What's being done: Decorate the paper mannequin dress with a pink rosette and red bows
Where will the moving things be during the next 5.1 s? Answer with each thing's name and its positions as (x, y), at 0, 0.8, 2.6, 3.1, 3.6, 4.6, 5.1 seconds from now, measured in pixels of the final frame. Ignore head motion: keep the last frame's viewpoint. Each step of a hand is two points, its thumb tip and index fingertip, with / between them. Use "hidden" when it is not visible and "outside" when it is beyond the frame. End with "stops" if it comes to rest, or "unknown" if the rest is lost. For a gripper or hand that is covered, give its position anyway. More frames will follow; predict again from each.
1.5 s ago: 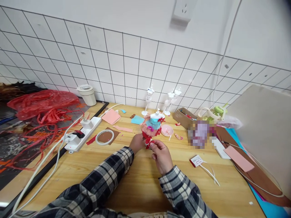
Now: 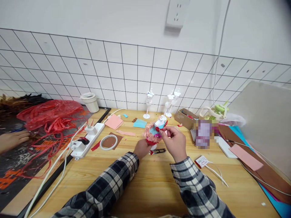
small red bow: (158, 129) (159, 129) (157, 123) stops

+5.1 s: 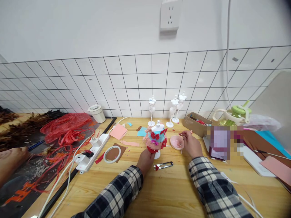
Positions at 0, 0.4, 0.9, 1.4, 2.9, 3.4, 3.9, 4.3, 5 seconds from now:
right hand: (184, 136)/(182, 135) (185, 136)/(184, 134) (192, 137)/(187, 142) (187, 147)/(185, 143) (183, 149)/(181, 148) unknown

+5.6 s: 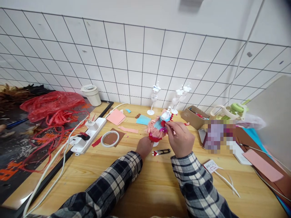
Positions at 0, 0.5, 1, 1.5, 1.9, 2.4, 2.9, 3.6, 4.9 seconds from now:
small mannequin with paper dress: (159, 127) (158, 127) (153, 117) (156, 112) stops
small red bow: (163, 124) (163, 124) (157, 109) (157, 109) hidden hidden hidden hidden hidden
black thread snips: (162, 152) (162, 152) (159, 153) (162, 151) (155, 154) (160, 156) (163, 157) stops
left hand: (153, 140)/(153, 141) (153, 139)/(154, 138) (150, 130)/(149, 132) (150, 125)/(149, 124) (157, 157)/(155, 153) (134, 149)/(136, 147) (136, 152)/(140, 149) (137, 153)/(141, 150) (152, 166)/(149, 148)
right hand: (167, 126)/(166, 124) (168, 132)/(170, 125) (161, 154)/(158, 151) (162, 152)/(163, 150) (157, 156)/(157, 156) (165, 149)/(165, 147) (198, 136)/(222, 135) (200, 140)/(228, 138) (147, 172)/(145, 167)

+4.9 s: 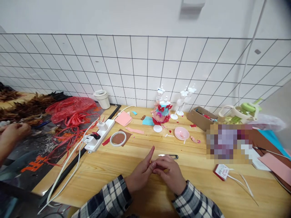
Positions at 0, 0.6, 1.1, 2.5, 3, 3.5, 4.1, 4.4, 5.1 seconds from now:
black thread snips: (170, 156) (170, 156) (170, 156) (168, 156) (168, 154) (168, 154) (160, 145) (160, 144) (160, 141)
left hand: (157, 164)/(154, 147) (138, 162)/(142, 156) (137, 162)/(141, 158) (118, 151)/(121, 146) (119, 150)/(121, 146) (120, 152)/(122, 147) (123, 158)/(126, 154) stops
right hand: (152, 170)/(150, 165) (202, 128)/(199, 124) (175, 143)/(170, 138) (174, 149)/(172, 144) (180, 137)/(180, 133) (211, 177)/(209, 172) (160, 145)/(159, 144) (158, 136)/(157, 133) (158, 127)/(159, 130)

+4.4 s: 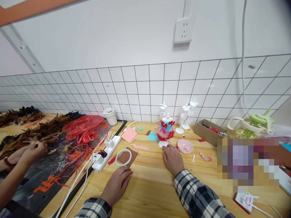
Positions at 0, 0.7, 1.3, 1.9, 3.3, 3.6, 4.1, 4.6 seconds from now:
small mannequin with paper dress: (165, 130) (166, 131) (168, 133) (171, 129) (164, 134) stops
left hand: (129, 178)/(132, 174) (129, 177)/(133, 174) (129, 177)/(133, 175) (135, 172)/(137, 172) (141, 171)/(144, 167) stops
right hand: (165, 153)/(164, 150) (165, 143)/(165, 145) (167, 145)/(166, 146) (169, 141)/(169, 143) (162, 146)/(165, 147) stops

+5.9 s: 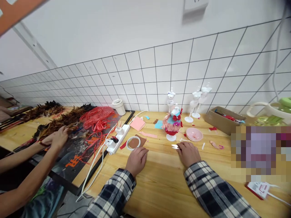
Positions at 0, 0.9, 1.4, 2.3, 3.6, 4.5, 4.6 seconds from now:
black thread snips: (177, 147) (181, 158) (183, 157) (178, 158) (204, 156) (190, 151) (186, 157)
white tape roll: (134, 143) (136, 140) (135, 140) (137, 141) (134, 140) (140, 142) (143, 145)
brown paper square: (138, 142) (138, 142) (138, 142) (142, 141) (140, 140) (146, 146) (150, 150)
left hand: (145, 154)/(148, 151) (137, 146)/(138, 143) (136, 145)/(137, 143) (141, 129)/(140, 129) (157, 157)/(159, 149) (140, 148)/(141, 147) (142, 151)/(144, 149)
right hand: (178, 148)/(177, 146) (179, 158)/(177, 156) (179, 157)/(177, 158) (179, 160)/(176, 158) (205, 156)/(199, 154) (189, 151)/(184, 149) (182, 156)/(177, 152)

